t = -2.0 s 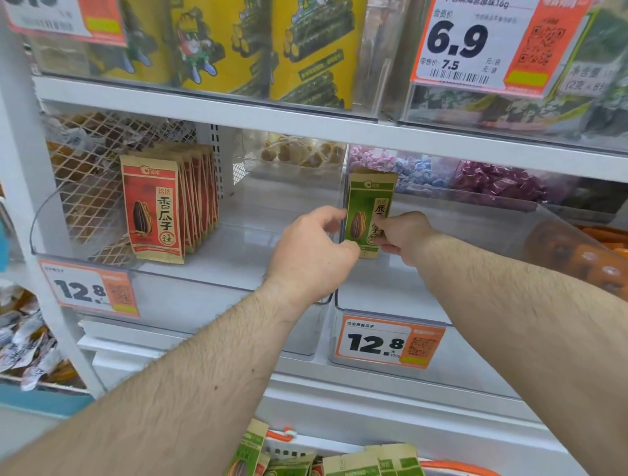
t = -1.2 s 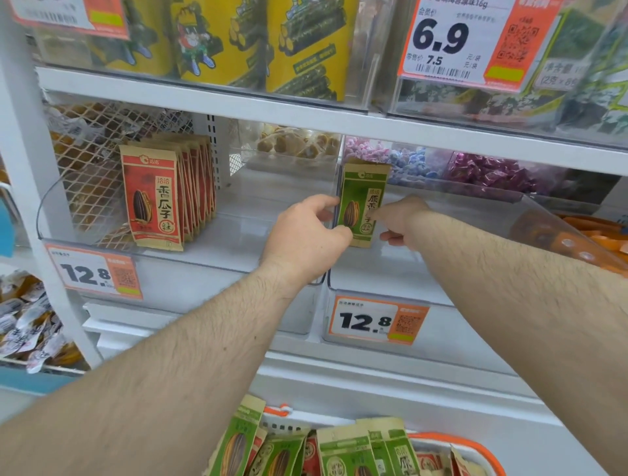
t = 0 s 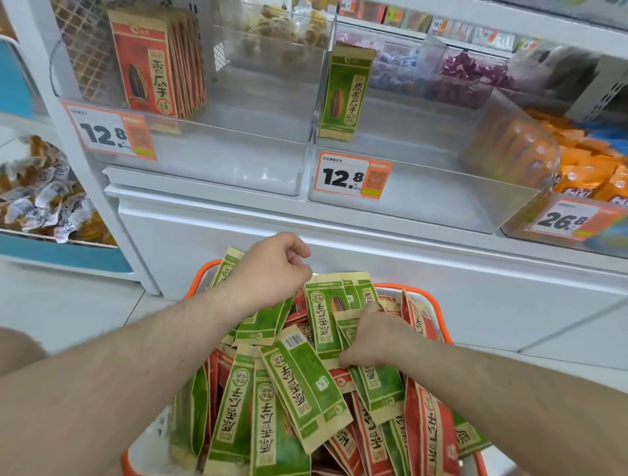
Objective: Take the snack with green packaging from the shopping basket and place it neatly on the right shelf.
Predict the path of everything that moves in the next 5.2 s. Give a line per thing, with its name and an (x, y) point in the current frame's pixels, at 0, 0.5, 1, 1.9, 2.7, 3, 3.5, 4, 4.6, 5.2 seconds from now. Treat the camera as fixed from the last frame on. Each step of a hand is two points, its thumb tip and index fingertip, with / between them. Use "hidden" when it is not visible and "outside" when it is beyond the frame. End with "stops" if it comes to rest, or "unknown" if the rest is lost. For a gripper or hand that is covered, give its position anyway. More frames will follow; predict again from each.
green sunflower seed packet: (373, 368) (334, 303) (317, 284) (420, 53) (345, 100) (347, 100) (347, 100) (346, 98) (343, 91) (343, 91)
left hand: (303, 266)/(311, 255) (303, 261)/(306, 287) (314, 279)/(322, 270) (325, 89)/(313, 80) (323, 119)/(318, 105) (323, 119)/(318, 106) (326, 118)/(317, 106) (331, 116)/(318, 111) (312, 208)/(310, 184) (297, 262)/(299, 245)
right hand: (338, 359)/(369, 307) (350, 304)/(351, 301) (359, 275)/(323, 253) (415, 81)/(424, 53) (351, 106)/(354, 107) (352, 100)/(354, 115) (351, 98)/(354, 115) (354, 96)/(363, 111) (361, 233)/(359, 241) (296, 325)/(336, 314)

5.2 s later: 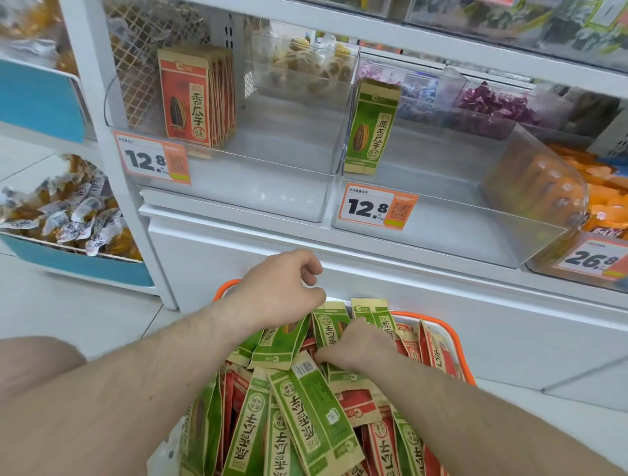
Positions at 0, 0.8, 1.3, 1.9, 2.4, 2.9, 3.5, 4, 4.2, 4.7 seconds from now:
green sunflower seed packet: (337, 343) (317, 323) (377, 218) (396, 129) (369, 138) (369, 136) (371, 133) stops
small bunch of green seed packets: (376, 319) (376, 319) (376, 319) (376, 319) (376, 319) (376, 319) (376, 319) (376, 319) (376, 319) (374, 351)
left hand: (320, 290)/(323, 273) (334, 312)/(341, 303) (348, 182)/(346, 178) (355, 150)/(333, 169) (354, 149)/(332, 172) (355, 147)/(332, 173) (355, 148)/(332, 173) (355, 149)/(330, 174) (358, 143)/(334, 161) (320, 258)/(326, 239)
right hand: (314, 351)/(353, 342) (355, 330)/(326, 263) (384, 234)/(391, 205) (402, 139)/(405, 126) (375, 144)/(377, 142) (386, 138)/(385, 146) (378, 145)/(379, 150) (393, 145)/(402, 153) (412, 118)/(412, 119) (346, 320)/(382, 317)

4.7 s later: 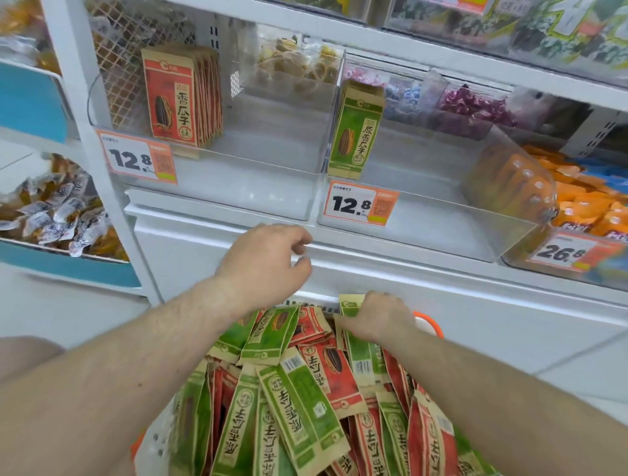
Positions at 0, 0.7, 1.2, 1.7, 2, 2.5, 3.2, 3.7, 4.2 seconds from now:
small bunch of green seed packets: (361, 345) (360, 287) (334, 271) (408, 150) (389, 140) (357, 149) stops
left hand: (306, 254)/(312, 236) (319, 276)/(321, 278) (326, 296)/(316, 275) (313, 177)/(301, 184) (335, 153)/(318, 158) (333, 160)/(316, 174) (333, 160)/(318, 172) (333, 159)/(318, 174) (330, 155)/(314, 177)
right hand: (333, 315)/(368, 311) (373, 289)/(341, 264) (350, 270)/(334, 261) (425, 144)/(429, 129) (404, 131)/(407, 120) (367, 131)/(368, 130) (355, 129)/(364, 143) (355, 132)/(364, 146) (367, 126)/(385, 136)

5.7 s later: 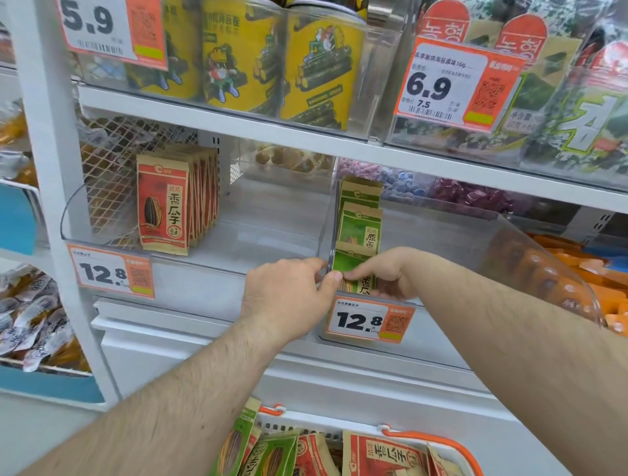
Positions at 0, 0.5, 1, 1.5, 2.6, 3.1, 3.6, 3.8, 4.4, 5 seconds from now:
green sunflower seed packet: (358, 234) (358, 234) (358, 234) (358, 276) (357, 232) (358, 230) (372, 259) (372, 259) (358, 275) (363, 220)
small bunch of green seed packets: (353, 273) (374, 242) (309, 203) (269, 190) (268, 191) (269, 191) (299, 197) (308, 203) (291, 196) (286, 193)
left hand: (337, 266)/(321, 272) (359, 256)/(321, 214) (315, 222)/(308, 205) (280, 204)/(269, 187) (280, 206)/(274, 190) (282, 206)/(274, 190) (301, 216)/(295, 198) (314, 221)/(309, 205) (295, 211)/(287, 191) (291, 209)/(286, 192)
right hand: (341, 278)/(354, 286) (382, 247)/(383, 233) (387, 266)/(398, 267) (350, 296)/(366, 293) (342, 242)/(362, 246) (339, 246)/(360, 248) (394, 215)/(389, 195) (364, 249)/(356, 223) (328, 288)/(353, 282) (344, 231)/(377, 218)

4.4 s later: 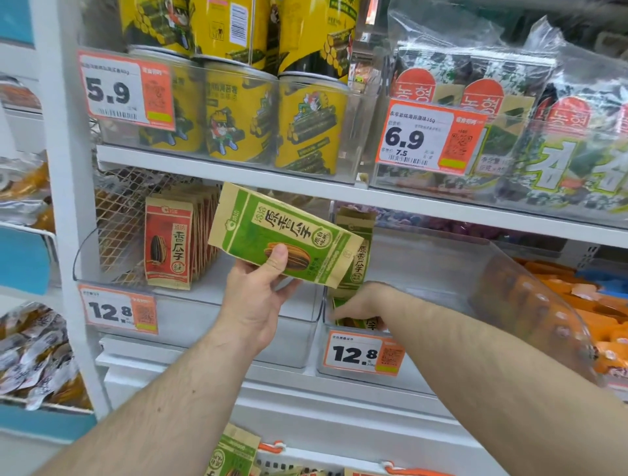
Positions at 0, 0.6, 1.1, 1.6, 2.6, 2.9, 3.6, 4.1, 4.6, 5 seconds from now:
green sunflower seed packet: (351, 307) (355, 254) (356, 271) (349, 292) hidden hidden hidden hidden hidden hidden
small bunch of green seed packets: (285, 237) (280, 233) (285, 236) (324, 241) (354, 269) (355, 267) (354, 270) stops
left hand: (288, 250)/(282, 231) (284, 248)/(280, 233) (291, 252)/(285, 231) (337, 267)/(327, 241) (348, 258)/(337, 226) (330, 244)/(328, 242) (330, 244)/(333, 249) (329, 242)/(335, 249) (331, 293)/(332, 274) (258, 435)/(270, 427)
right hand: (325, 319)/(349, 312) (339, 262)/(370, 249) (362, 259)/(362, 263) (373, 260)/(368, 267) (356, 282)/(354, 268) (355, 275)/(363, 265) (342, 283)/(361, 274) (358, 284)/(384, 279) (364, 293)/(372, 281) outside

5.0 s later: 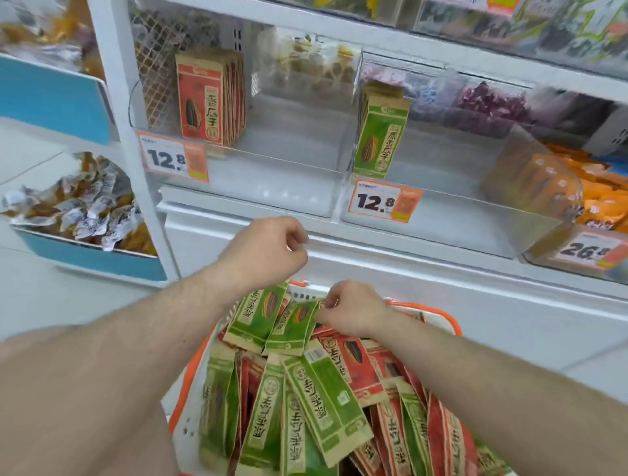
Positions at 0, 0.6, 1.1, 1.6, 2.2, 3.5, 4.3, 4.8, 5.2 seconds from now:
green sunflower seed packet: (327, 401) (370, 365) (373, 277) (368, 243) (468, 104) (374, 149) stops
left hand: (300, 249)/(309, 244) (308, 296)/(333, 287) (352, 300)/(351, 284) (357, 270)/(358, 257) (364, 144)/(346, 145) (362, 154)/(351, 164) stops
right hand: (314, 313)/(329, 314) (323, 365)/(342, 361) (394, 223)/(363, 268) (373, 248)/(372, 245) (466, 130)/(477, 102) (368, 156)/(378, 160) (362, 168)/(383, 161) (358, 173)/(368, 165) (358, 173)/(366, 167)

